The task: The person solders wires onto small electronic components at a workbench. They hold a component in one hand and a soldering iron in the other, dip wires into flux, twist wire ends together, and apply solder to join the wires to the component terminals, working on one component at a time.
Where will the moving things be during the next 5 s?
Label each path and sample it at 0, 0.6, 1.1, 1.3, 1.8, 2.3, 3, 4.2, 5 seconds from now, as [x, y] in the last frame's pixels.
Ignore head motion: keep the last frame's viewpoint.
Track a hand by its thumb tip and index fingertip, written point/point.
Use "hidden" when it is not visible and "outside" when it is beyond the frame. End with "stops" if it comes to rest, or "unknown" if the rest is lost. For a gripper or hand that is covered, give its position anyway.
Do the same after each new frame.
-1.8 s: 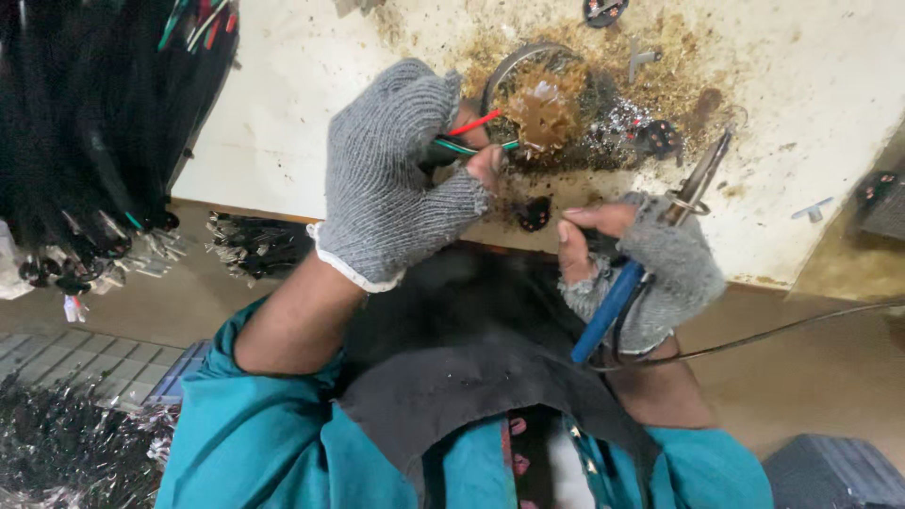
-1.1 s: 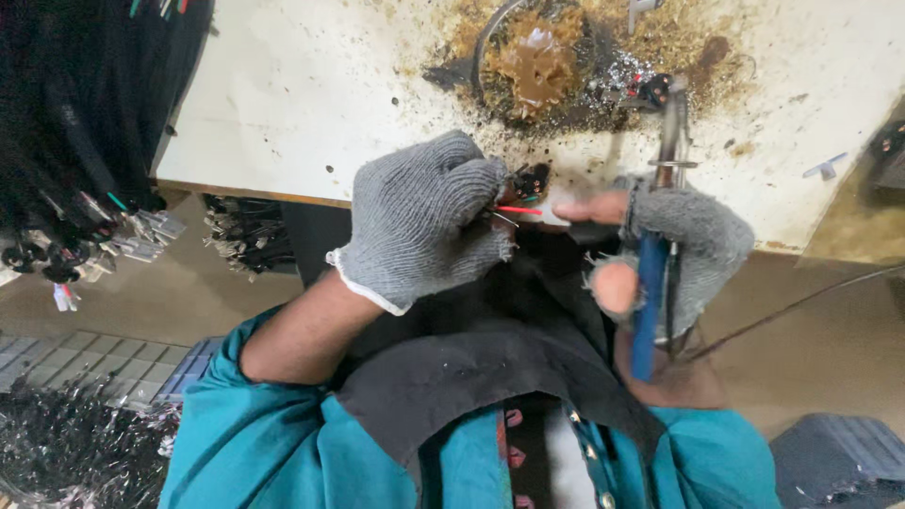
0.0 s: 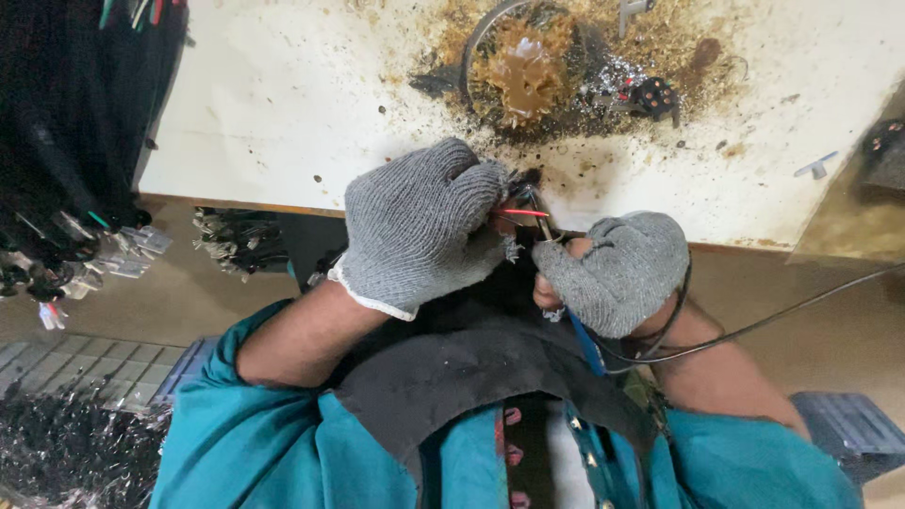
blue-handled soldering iron: [567, 283] [591, 291] [573, 282] [575, 287] [594, 293] [583, 290] [651, 262] [667, 233] [651, 240]
left hand: [497, 226]/[490, 200] [500, 228]/[498, 189] [505, 222]/[498, 188] [505, 224]/[496, 194] [502, 230]/[497, 189] [502, 230]/[493, 194] [502, 231]/[495, 191] [503, 225]/[495, 191] [497, 217]/[488, 182]
right hand: [539, 261]/[557, 292] [559, 284]/[568, 254] [545, 261]/[559, 290] [542, 279]/[559, 281] [549, 283]/[566, 263] [551, 278]/[562, 263] [599, 240]/[602, 210] [561, 181]/[606, 160] [557, 230]/[570, 215]

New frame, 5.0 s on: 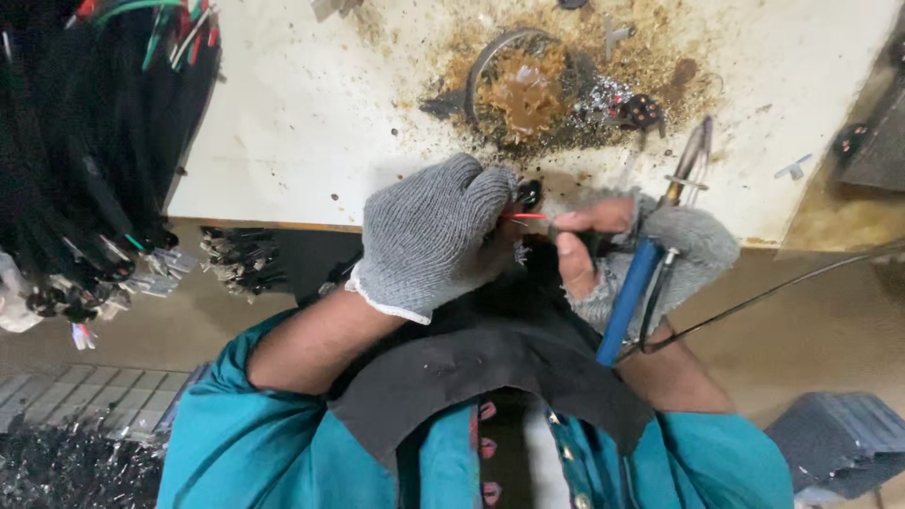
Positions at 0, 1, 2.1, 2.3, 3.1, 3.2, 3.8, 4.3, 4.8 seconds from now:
blue-handled soldering iron: [655, 240] [638, 235] [633, 247] [663, 258] [685, 227] [685, 228] [674, 231] [657, 256] [603, 221]
cable with red and green wires: [505, 215] [505, 242] [496, 249] [472, 254] [423, 103] [417, 104] [444, 214] [491, 270] [501, 210]
small round black connector: [529, 194] [526, 193] [501, 178] [481, 182] [439, 14] [441, 15] [504, 146] [547, 233] [522, 201]
left hand: [510, 224]/[502, 192] [500, 267]/[502, 243] [499, 287]/[494, 258] [494, 243]/[475, 244] [460, 106]/[437, 113] [464, 107]/[438, 113] [485, 192]/[455, 194] [520, 304]/[501, 295] [500, 238]/[492, 212]
right hand: [566, 235]/[578, 221] [558, 257]/[547, 237] [539, 259]/[539, 276] [563, 243]/[549, 233] [584, 216]/[599, 212] [582, 212]/[597, 210] [577, 210]/[591, 210] [552, 251]/[565, 229] [536, 215]/[548, 211]

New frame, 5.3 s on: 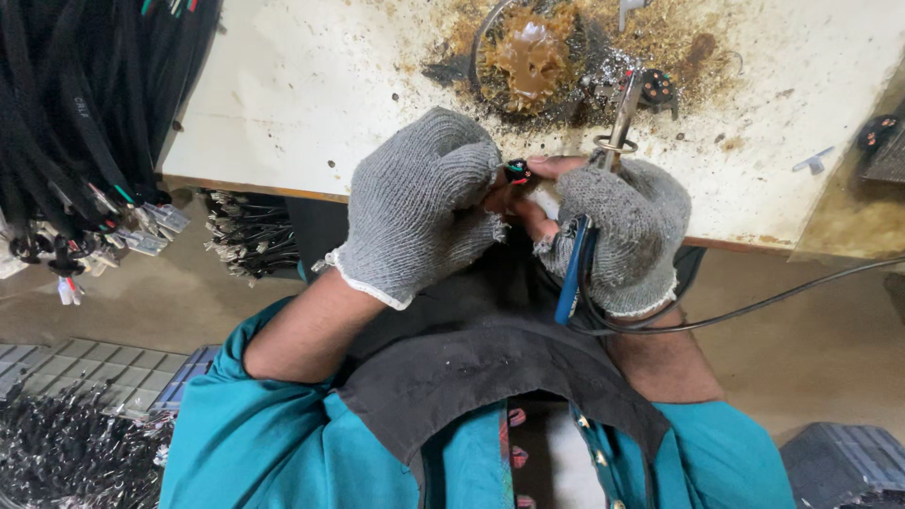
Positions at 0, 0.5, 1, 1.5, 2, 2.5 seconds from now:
blue-handled soldering iron: [598, 198] [597, 203] [585, 276] [567, 274] [586, 281] [570, 276]
left hand: [495, 222]/[487, 182] [503, 203]/[483, 186] [498, 199]/[493, 174] [502, 197]/[493, 172] [500, 202]/[496, 170] [505, 203]/[501, 163]
right hand: [527, 194]/[545, 191] [541, 197]/[533, 166] [545, 257]/[567, 258] [536, 245]/[552, 279] [549, 266]/[562, 238] [540, 248]/[556, 277]

